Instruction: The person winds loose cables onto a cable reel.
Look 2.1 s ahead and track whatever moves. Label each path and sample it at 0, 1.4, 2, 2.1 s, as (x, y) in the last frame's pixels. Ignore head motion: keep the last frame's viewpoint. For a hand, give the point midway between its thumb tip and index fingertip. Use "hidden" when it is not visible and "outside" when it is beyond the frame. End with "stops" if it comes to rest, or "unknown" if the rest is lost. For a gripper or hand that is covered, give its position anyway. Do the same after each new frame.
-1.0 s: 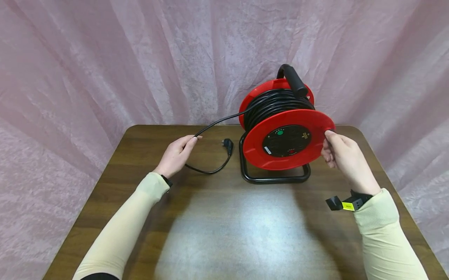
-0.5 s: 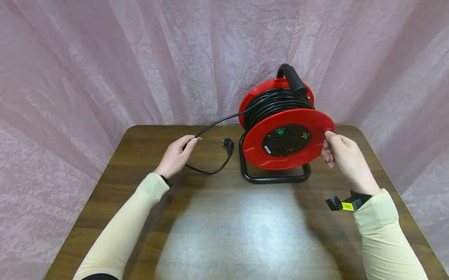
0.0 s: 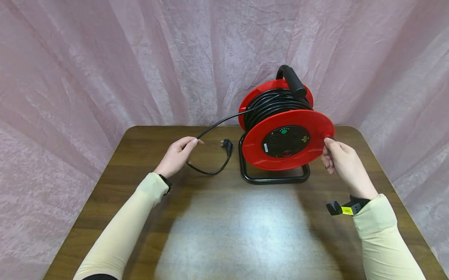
right hand: (321, 147) (318, 155) (316, 158) unknown

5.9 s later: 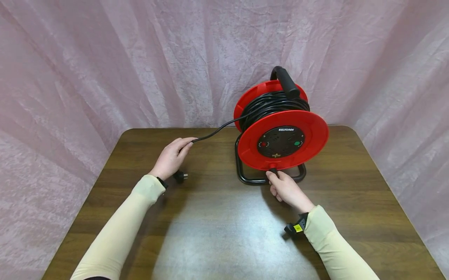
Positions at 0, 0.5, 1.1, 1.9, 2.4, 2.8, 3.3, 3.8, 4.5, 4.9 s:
black power cable with plug: (196, 141) (197, 139) (201, 137) (204, 138) (207, 135) (208, 135) (208, 135) (209, 136) (213, 136) (215, 135)
left hand: (193, 142) (193, 144) (195, 146) (195, 148) (196, 144) (196, 145) (196, 147) (196, 147) (203, 145) (205, 143)
right hand: (267, 178) (262, 178) (254, 177) (249, 176) (245, 175) (243, 173) (241, 170) (239, 169) (238, 163) (238, 159)

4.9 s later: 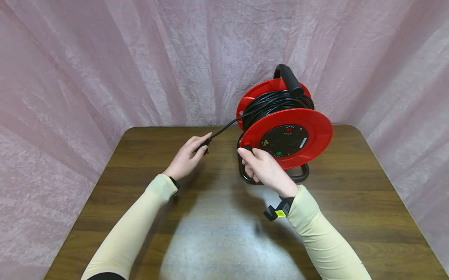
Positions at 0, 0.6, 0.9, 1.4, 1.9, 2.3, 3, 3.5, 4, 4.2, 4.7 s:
black power cable with plug: (217, 133) (221, 130) (223, 129) (227, 127) (231, 125) (233, 123) (237, 128) (237, 137) stops
left hand: (207, 141) (211, 138) (215, 135) (221, 131) (228, 128) (231, 125) (233, 126) (228, 131) (227, 134) (226, 135) unknown
right hand: (239, 158) (243, 152) (245, 148) (254, 142) (264, 137) (268, 135) (265, 134) (258, 139) (253, 145) (250, 147) unknown

